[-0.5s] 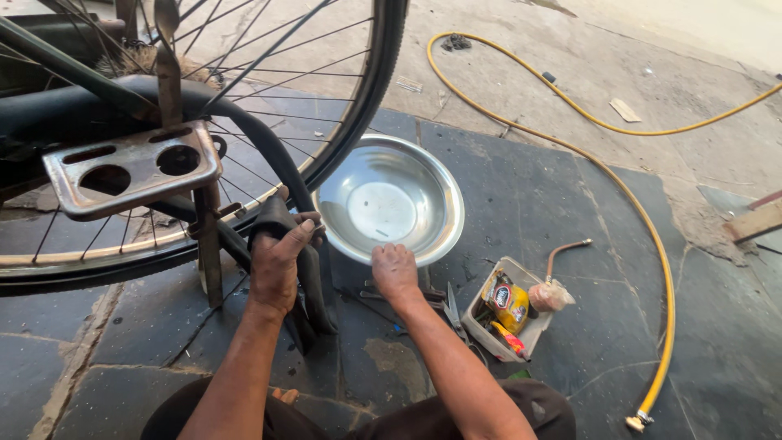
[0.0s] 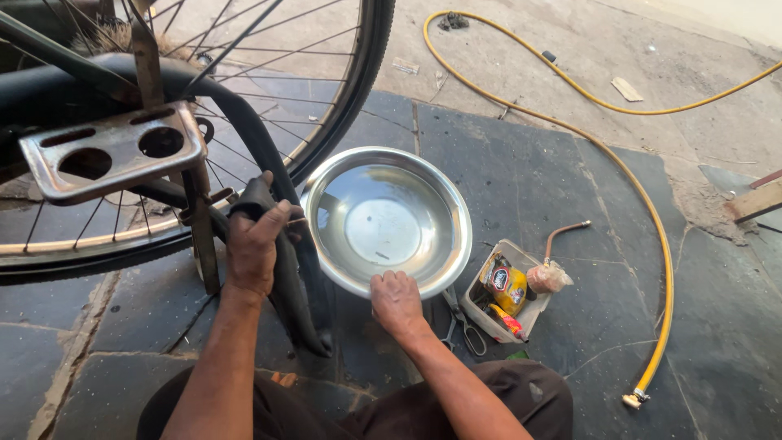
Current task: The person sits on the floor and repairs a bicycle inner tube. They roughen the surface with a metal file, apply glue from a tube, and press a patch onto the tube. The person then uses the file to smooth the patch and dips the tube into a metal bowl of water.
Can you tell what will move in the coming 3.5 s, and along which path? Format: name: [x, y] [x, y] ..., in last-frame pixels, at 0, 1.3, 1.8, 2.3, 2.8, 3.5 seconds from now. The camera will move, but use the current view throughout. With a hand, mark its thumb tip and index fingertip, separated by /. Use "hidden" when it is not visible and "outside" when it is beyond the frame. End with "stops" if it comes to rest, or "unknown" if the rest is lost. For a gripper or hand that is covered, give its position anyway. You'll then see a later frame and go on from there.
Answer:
black rubber inner tube: [266, 199] [279, 202] [285, 203] [289, 200] [282, 202] [316, 230]
left hand: [283, 202]/[271, 173] [319, 204]/[295, 178] [327, 209]/[302, 185] [332, 208]/[311, 183] [328, 214]/[290, 175] [371, 256]/[373, 240]
right hand: [378, 292]/[377, 286] [368, 232]/[368, 225] [365, 240]/[362, 237] [352, 229]/[348, 226] [359, 236]/[355, 234] [412, 256]/[407, 255]

